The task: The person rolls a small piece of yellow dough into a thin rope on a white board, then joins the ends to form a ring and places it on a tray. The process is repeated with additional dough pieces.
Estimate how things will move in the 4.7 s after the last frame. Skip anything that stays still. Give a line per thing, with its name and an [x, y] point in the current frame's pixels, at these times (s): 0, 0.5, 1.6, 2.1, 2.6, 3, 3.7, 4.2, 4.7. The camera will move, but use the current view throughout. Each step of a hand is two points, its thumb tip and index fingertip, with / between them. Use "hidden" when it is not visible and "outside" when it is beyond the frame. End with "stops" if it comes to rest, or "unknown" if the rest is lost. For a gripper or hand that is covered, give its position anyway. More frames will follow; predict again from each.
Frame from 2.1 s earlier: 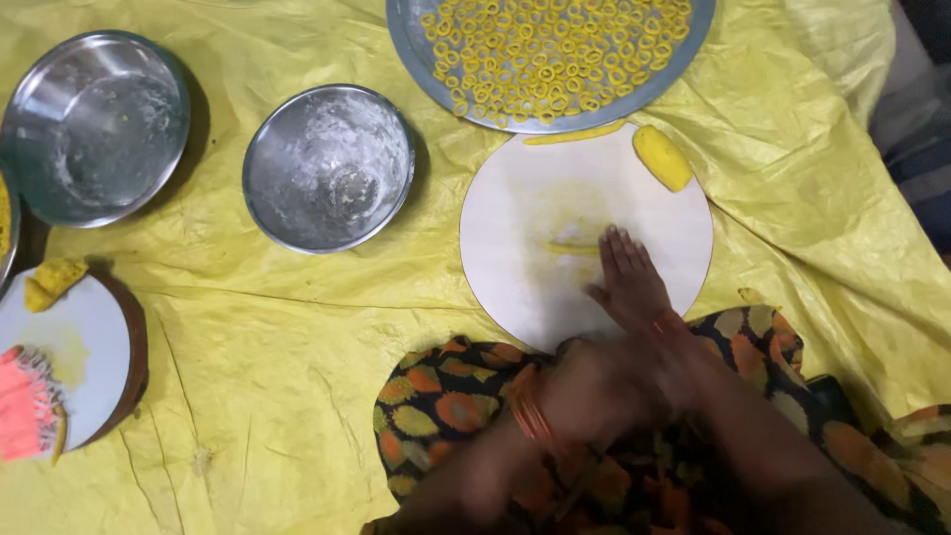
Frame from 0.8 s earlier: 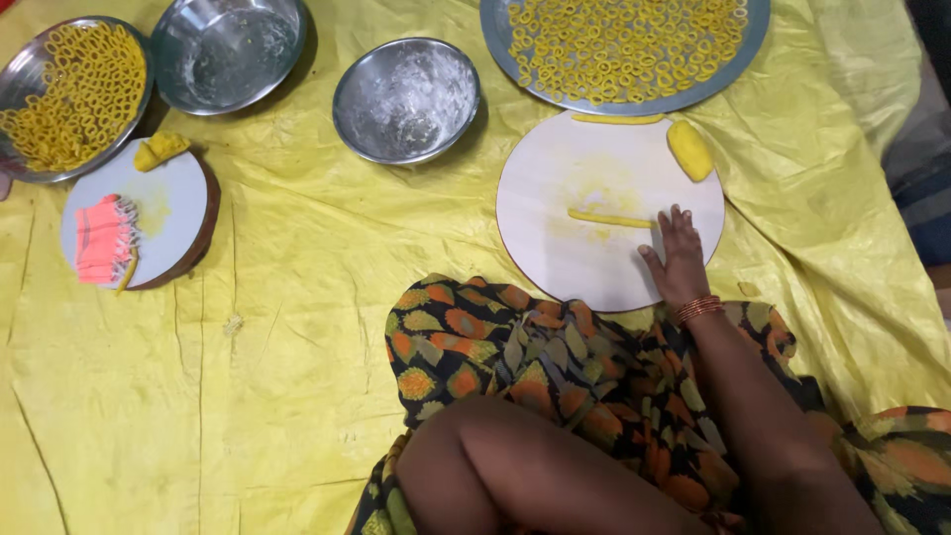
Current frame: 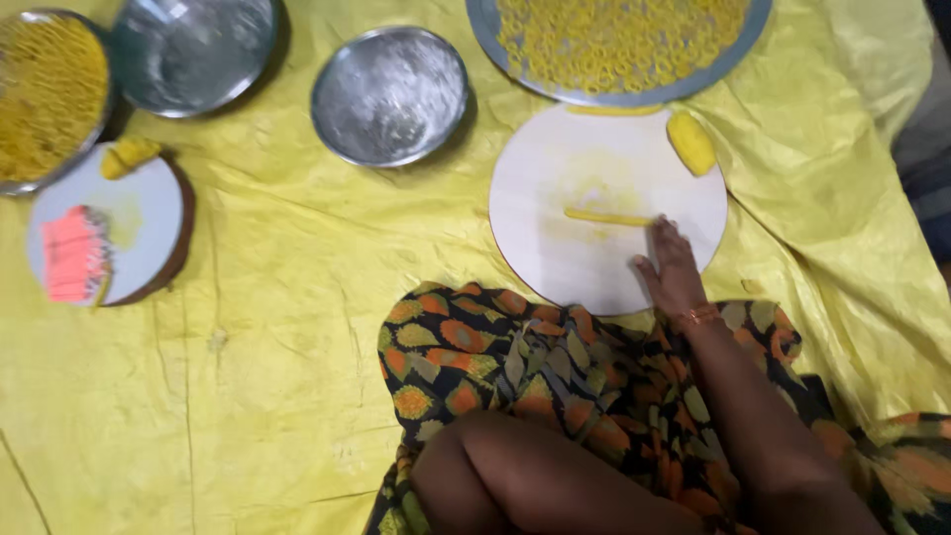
thin yellow dough rope: [612, 218] [608, 221] [597, 200] [595, 227] [593, 205] [586, 246] [586, 236] [587, 208] [581, 242]
left hand: [655, 456]/[695, 425] [616, 405]/[657, 379] [462, 160]/[483, 161] [466, 159]/[487, 158] [468, 160]/[489, 162] [470, 157]/[493, 158] stops
right hand: [636, 256]/[657, 221] [564, 259]/[591, 213] [521, 212]/[555, 167] [522, 276]/[547, 228] [511, 238]/[539, 190] [550, 281]/[584, 242] [555, 262]/[580, 212] [551, 194]/[584, 150] [565, 278]/[600, 231]

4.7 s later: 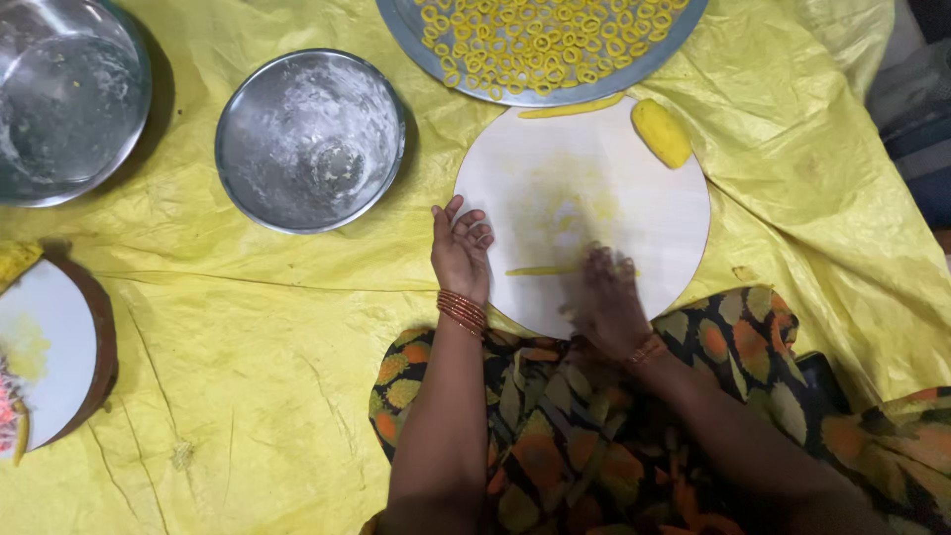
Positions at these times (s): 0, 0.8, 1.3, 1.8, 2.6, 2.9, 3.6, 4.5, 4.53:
thin yellow dough rope: [571, 269] [574, 251] [575, 226] [582, 264] [578, 232] [592, 237] [593, 245] [589, 227] [589, 233]
left hand: [434, 210]/[462, 201] [432, 210]/[461, 201] [433, 210]/[462, 203] [433, 211]/[463, 203] [483, 205]/[500, 201] [480, 199]/[501, 199] [463, 197]/[488, 196] [453, 196]/[481, 192] [453, 197]/[482, 192]
right hand: [561, 312]/[588, 254] [590, 286]/[603, 220] [587, 227]/[596, 163] [594, 305]/[610, 244] [571, 250]/[589, 195] [567, 272]/[594, 219] [568, 291]/[588, 233] [514, 279]/[531, 215] [515, 290]/[532, 226]

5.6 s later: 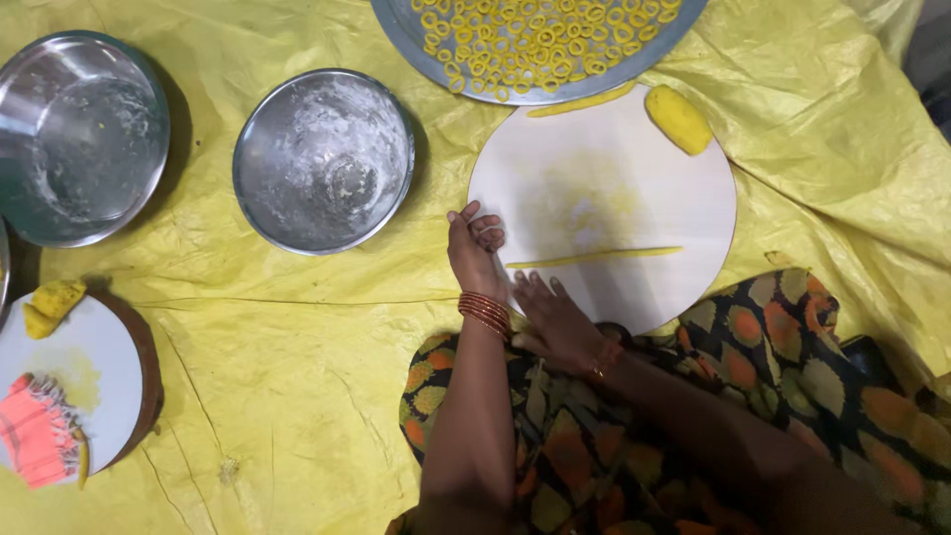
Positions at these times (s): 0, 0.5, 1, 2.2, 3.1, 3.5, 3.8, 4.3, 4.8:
thin yellow dough rope: [593, 256] [590, 233] [593, 247] [597, 247] [600, 244] [601, 243] [591, 202] [604, 235] [603, 230]
left hand: [451, 216]/[479, 207] [450, 216]/[480, 209] [473, 209]/[499, 205] [463, 214]/[492, 208] [459, 215]/[488, 208] [461, 213]/[491, 206] [463, 214]/[493, 209] [447, 218]/[475, 208] [444, 220]/[472, 209]
right hand: [518, 340]/[522, 285] [555, 252]/[571, 191] [562, 299]/[579, 237] [631, 293]/[640, 225] [650, 278]/[649, 220] [611, 295]/[630, 233] [573, 204]/[605, 145] [596, 289]/[624, 224] [566, 277]/[587, 218]

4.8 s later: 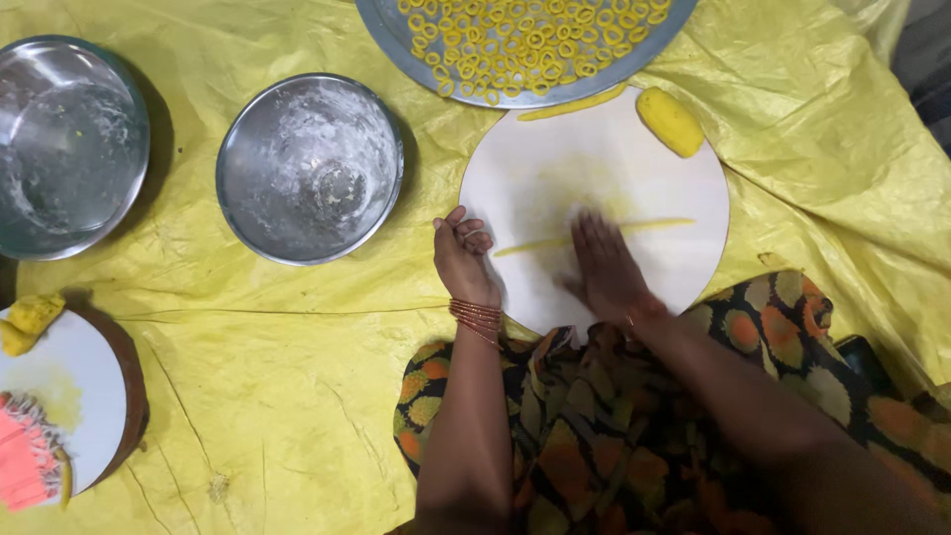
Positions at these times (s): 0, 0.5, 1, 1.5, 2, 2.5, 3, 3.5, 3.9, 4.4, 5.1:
thin yellow dough rope: [594, 233] [586, 217] [599, 248] [589, 205] [597, 255] [584, 210] [594, 254] [584, 220] [588, 238] [585, 208] [587, 238]
left hand: [435, 222]/[463, 211] [430, 222]/[459, 213] [421, 229]/[450, 217] [418, 233]/[446, 221] [415, 232]/[442, 218] [415, 234]/[442, 218] [420, 233]/[446, 219] [414, 233]/[442, 219] [420, 230]/[448, 217] stops
right hand: [558, 280]/[578, 221] [546, 250]/[564, 190] [534, 321]/[552, 261] [501, 240]/[522, 175] [516, 347]/[530, 282] [470, 248]/[487, 186] [496, 331]/[497, 271] [504, 252]/[526, 191] [531, 302]/[550, 242] [517, 250]/[540, 185] [579, 284]/[602, 224]

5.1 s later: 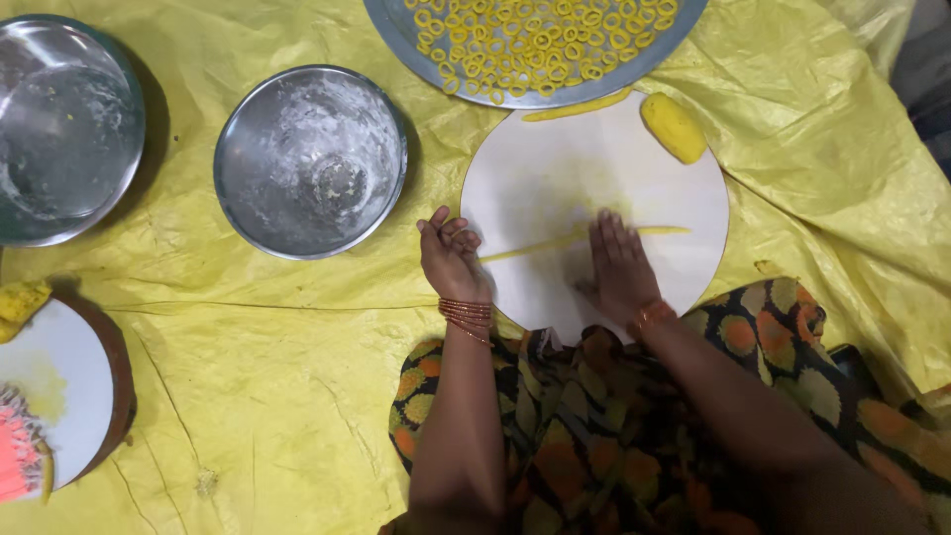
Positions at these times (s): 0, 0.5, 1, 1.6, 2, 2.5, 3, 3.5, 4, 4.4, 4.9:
thin yellow dough rope: [582, 236] [583, 225] [586, 244] [580, 207] [589, 246] [583, 221] [573, 187] [589, 232] [579, 200] [585, 235] [587, 236]
right hand: [573, 282]/[598, 222] [571, 268]/[594, 203] [634, 283]/[657, 233] [620, 228]/[641, 164] [636, 294]/[657, 231] [674, 225]/[679, 179] [583, 206]/[607, 148] [619, 297]/[631, 242] [560, 217]/[586, 159] [573, 287]/[595, 229] [635, 278]/[663, 222]

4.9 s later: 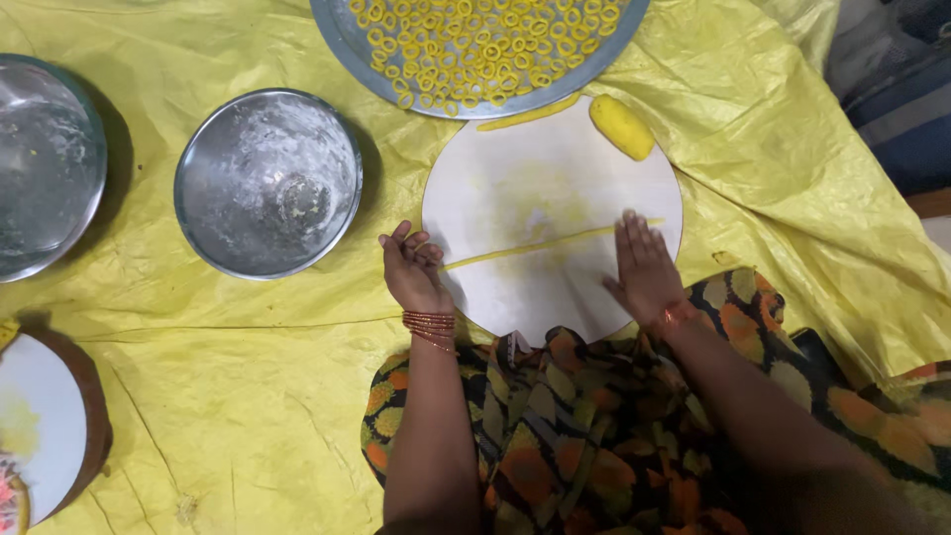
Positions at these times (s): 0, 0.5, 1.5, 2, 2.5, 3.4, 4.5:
thin yellow dough rope: [551, 241] [545, 221] [565, 256] [563, 257] [556, 215] [552, 199] [557, 231]
left hand: [380, 239]/[408, 227] [377, 240]/[405, 229] [482, 276]/[472, 251] [476, 269]/[470, 260] [458, 257]/[456, 237] [393, 226]/[392, 222] [386, 230]/[385, 225]
right hand: [599, 279]/[622, 223] [594, 252]/[613, 191] [648, 237]/[639, 221] [649, 234]/[644, 222] [648, 210]/[640, 190] [487, 244]/[500, 181] [482, 315]/[487, 255]

